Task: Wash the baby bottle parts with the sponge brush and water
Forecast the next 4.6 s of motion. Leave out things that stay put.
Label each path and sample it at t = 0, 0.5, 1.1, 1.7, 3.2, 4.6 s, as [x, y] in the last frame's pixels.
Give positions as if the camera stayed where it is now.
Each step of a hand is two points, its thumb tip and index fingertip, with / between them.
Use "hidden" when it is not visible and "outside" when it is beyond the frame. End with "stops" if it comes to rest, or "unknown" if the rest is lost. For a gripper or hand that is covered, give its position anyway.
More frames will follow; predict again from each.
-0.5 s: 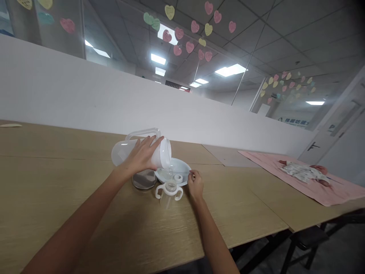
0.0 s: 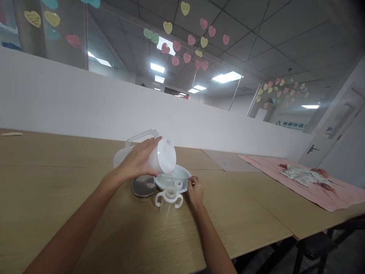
translucent plastic pitcher with white lid: [145, 157] [149, 166] [150, 162] [152, 161] [124, 156] [121, 158]
left hand: [159, 174]/[162, 138] [161, 190]/[178, 155] [164, 185]/[180, 156] [163, 184]/[181, 157] [137, 151]/[112, 134] [176, 184]/[172, 190]
right hand: [191, 181]/[187, 180] [191, 181]/[187, 180] [191, 181]/[188, 181] [191, 181]/[187, 180] [191, 181]/[187, 181] [191, 189]/[191, 188]

